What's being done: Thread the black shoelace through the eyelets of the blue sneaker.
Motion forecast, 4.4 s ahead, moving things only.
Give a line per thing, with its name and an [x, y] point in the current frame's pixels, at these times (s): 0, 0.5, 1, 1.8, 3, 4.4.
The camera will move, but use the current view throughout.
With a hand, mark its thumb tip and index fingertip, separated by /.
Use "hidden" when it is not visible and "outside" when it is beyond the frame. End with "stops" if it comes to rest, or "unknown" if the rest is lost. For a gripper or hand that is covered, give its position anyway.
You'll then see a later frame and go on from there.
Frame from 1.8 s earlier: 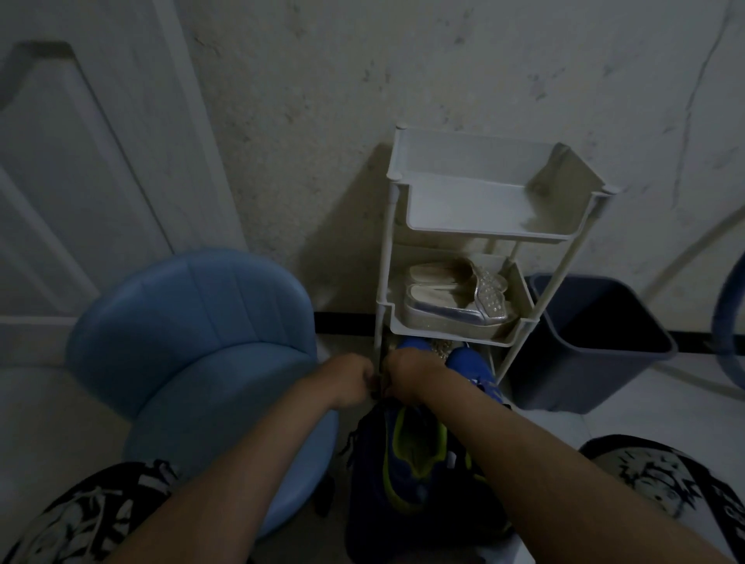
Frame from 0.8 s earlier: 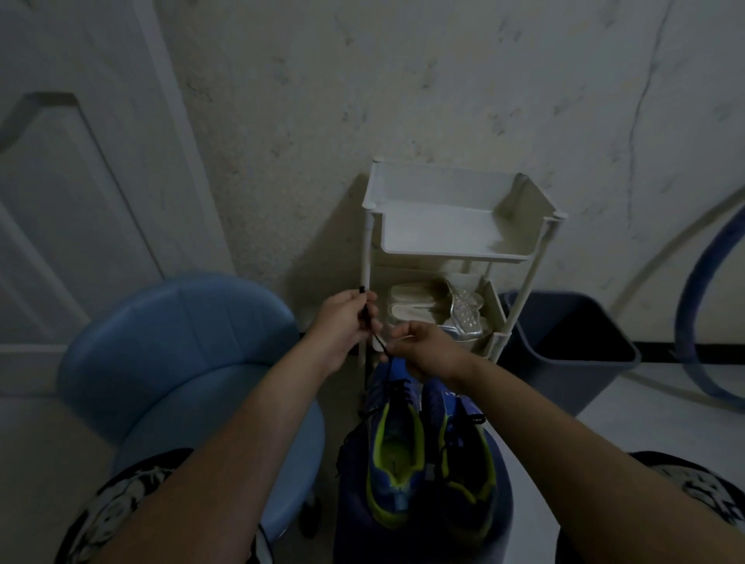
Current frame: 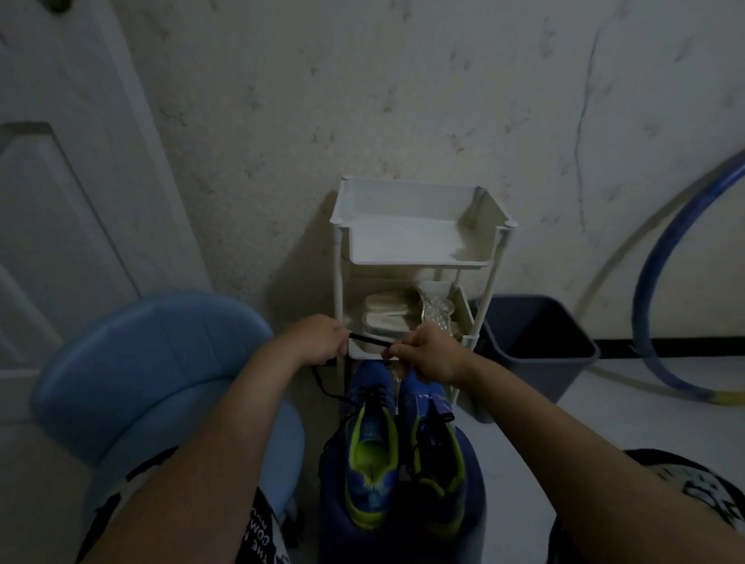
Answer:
black shoelace: [363, 340] [379, 373] [372, 394] [385, 402] [390, 404] [398, 366]
left hand: [342, 334]/[342, 354] [383, 355]/[388, 338] [369, 389]/[365, 392] [379, 403]/[374, 412] [383, 414]/[380, 414] [380, 370]/[395, 372]
right hand: [393, 345]/[388, 357] [384, 372]/[388, 387] [380, 385]/[384, 388] [406, 410]/[412, 415] [395, 407]/[405, 415] [400, 341]/[396, 352]

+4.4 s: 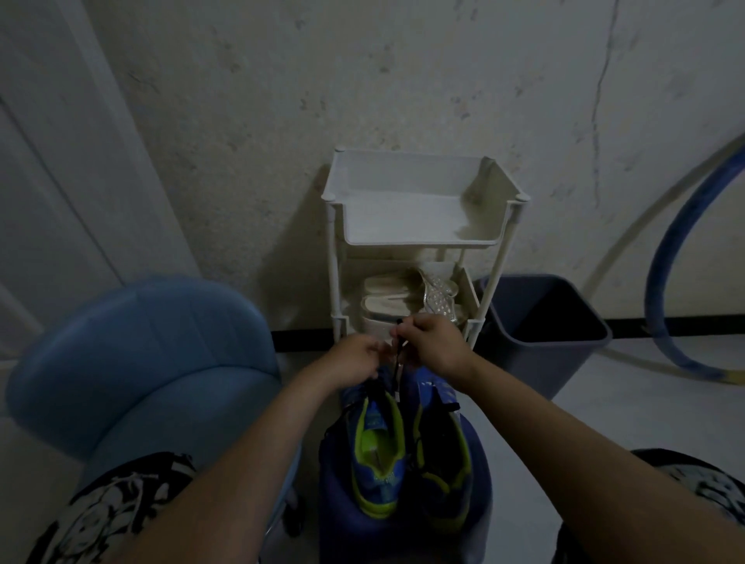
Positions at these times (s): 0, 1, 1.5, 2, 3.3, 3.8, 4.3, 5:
black shoelace: [398, 355] [391, 331] [369, 335] [347, 321] [373, 374] [367, 397] [364, 395] [360, 397]
left hand: [379, 359]/[395, 361] [397, 383]/[394, 385] [365, 307]/[375, 322] [319, 298]/[330, 306] [364, 358]/[369, 370] [363, 417]/[359, 417] [359, 417]/[357, 410] [354, 405]/[356, 410]
right hand: [400, 328]/[396, 340] [389, 306]/[377, 321] [379, 360]/[375, 370] [371, 336]/[371, 353] [376, 366]/[376, 368] [377, 401]/[377, 398] [373, 396]/[377, 401] [367, 402]/[373, 405]

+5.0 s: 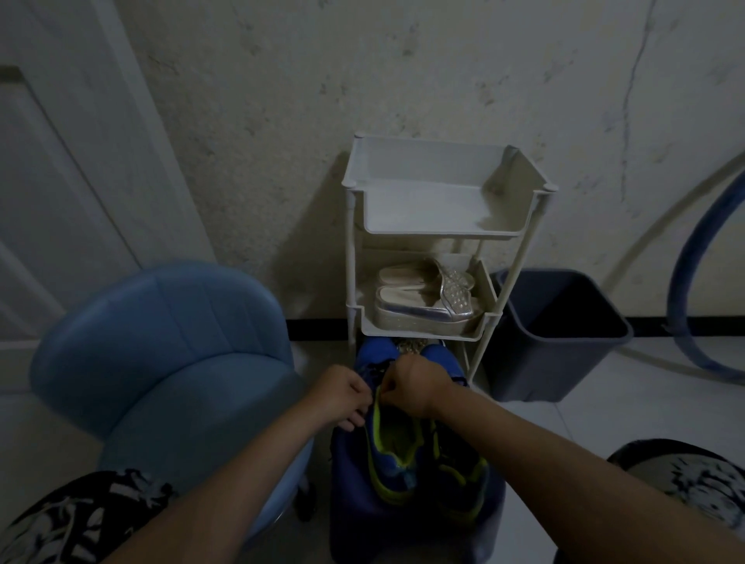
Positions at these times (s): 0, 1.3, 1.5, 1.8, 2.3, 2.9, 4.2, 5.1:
black shoelace: [376, 387] [361, 367] [351, 367] [336, 398] [316, 442] [369, 325] [392, 341] [394, 383]
left hand: [369, 395]/[371, 400] [355, 330]/[369, 342] [347, 331]/[363, 343] [336, 352]/[344, 365] [309, 437]/[312, 388] [368, 340]/[378, 334] [381, 332]/[383, 344] [381, 368]/[372, 386]
right hand: [382, 393]/[388, 396] [376, 361]/[364, 364] [375, 378]/[361, 379] [361, 386]/[369, 381] [361, 387]/[373, 389] [373, 310]/[365, 326] [417, 348]/[409, 343] [403, 394]/[416, 386]

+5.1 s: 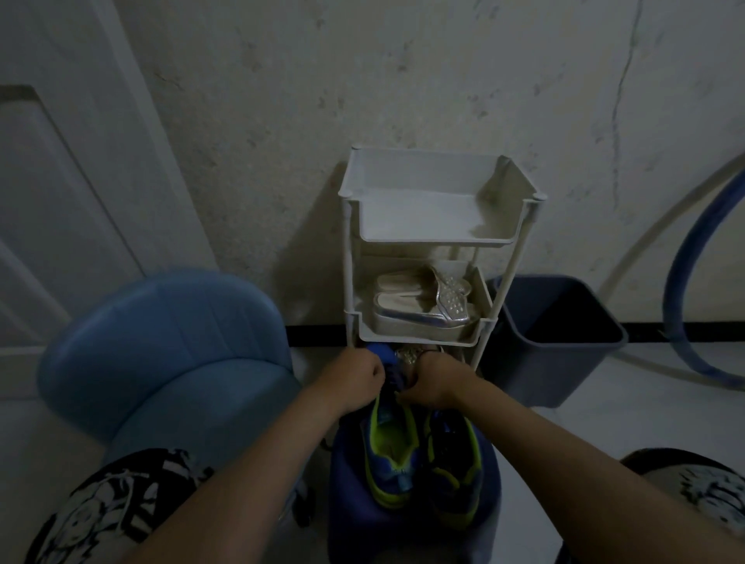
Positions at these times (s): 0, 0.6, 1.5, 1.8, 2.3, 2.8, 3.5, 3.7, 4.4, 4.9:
black shoelace: [390, 387] [401, 384] [401, 387] [404, 386] [409, 348] [400, 345] [404, 347] [390, 378] [382, 376] [390, 380]
black shoelace: [447, 422] [447, 422] [447, 422] [447, 422] [447, 422] [447, 422] [447, 422] [447, 422] [447, 422] [456, 393]
left hand: [377, 372]/[369, 391] [393, 389]/[382, 399] [399, 388]/[390, 403] [399, 405]/[389, 399] [410, 359]/[403, 381] [387, 352]/[401, 351] [381, 418]/[383, 373] [380, 415]/[375, 383] [350, 382]/[354, 379] [444, 405]/[439, 389]
right hand: [398, 398]/[412, 391] [415, 390]/[415, 387] [408, 388]/[418, 396] [415, 385]/[420, 394] [420, 313]/[415, 324] [408, 357]/[406, 377] [415, 336]/[411, 346] [390, 395]/[398, 381] [410, 354]/[401, 345] [457, 411]/[455, 401]

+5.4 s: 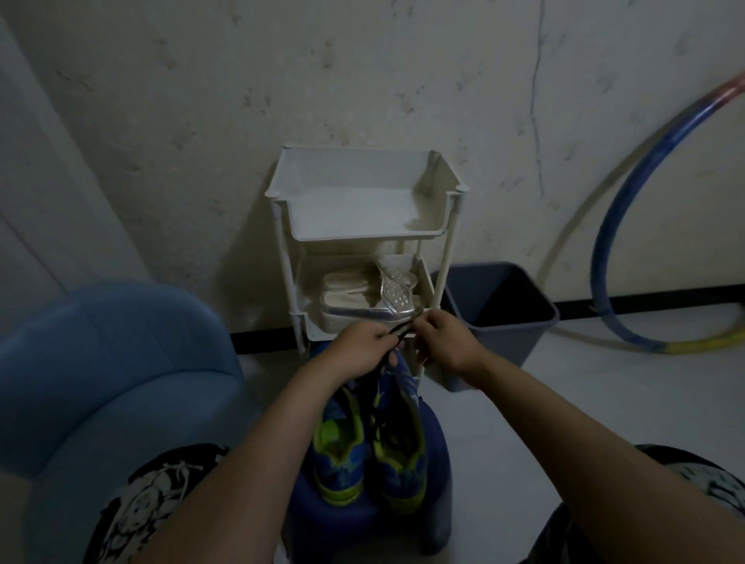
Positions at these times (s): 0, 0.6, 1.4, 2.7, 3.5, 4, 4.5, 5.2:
black shoelace: [402, 330] [415, 322] [430, 350] [440, 342] [406, 363] [422, 328] [435, 352] [432, 359]
left hand: [398, 334]/[399, 354] [364, 280]/[380, 288] [407, 323]/[411, 319] [399, 300]/[407, 305] [389, 360]/[380, 367] [394, 330]/[396, 337] [403, 322]/[393, 338] [388, 335]/[388, 347]
right hand: [414, 320]/[410, 334] [398, 323]/[389, 333] [409, 318]/[401, 319] [429, 320]/[422, 305] [413, 417]/[424, 408] [439, 306]/[447, 321] [406, 335]/[408, 348] [405, 340]/[407, 353]

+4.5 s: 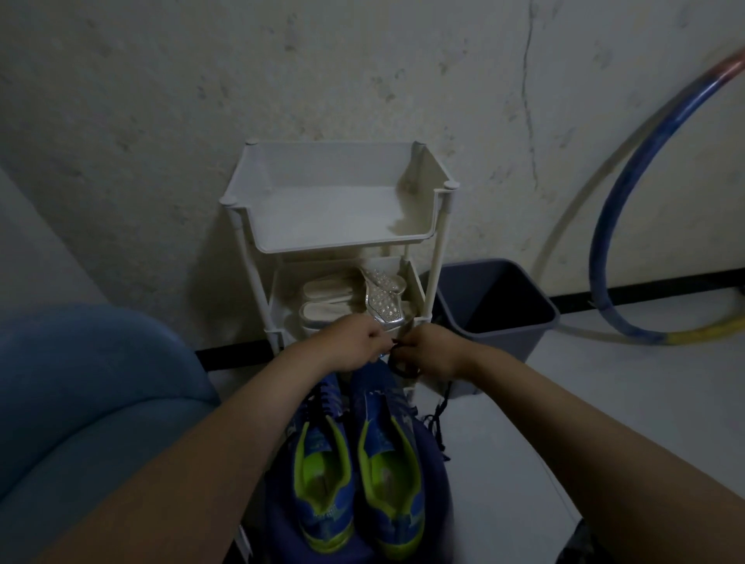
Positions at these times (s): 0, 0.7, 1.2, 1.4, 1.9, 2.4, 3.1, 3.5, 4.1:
black shoelace: [427, 386] [426, 396] [424, 395] [432, 404] [423, 411] [423, 415] [425, 417] [432, 424] [427, 416]
left hand: [391, 339]/[380, 358] [374, 355]/[375, 369] [382, 345]/[379, 363] [379, 353]/[379, 368] [381, 394]/[377, 392] [383, 393]/[379, 398] [385, 391]/[379, 397] [375, 390]/[376, 396] [375, 392]/[378, 393]
right hand: [394, 354]/[398, 368] [394, 359]/[396, 375] [393, 354]/[383, 361] [386, 357]/[387, 365] [400, 376]/[406, 383] [402, 386]/[402, 379] [394, 386]/[396, 390] [379, 404]/[391, 399] [392, 390]/[396, 396]

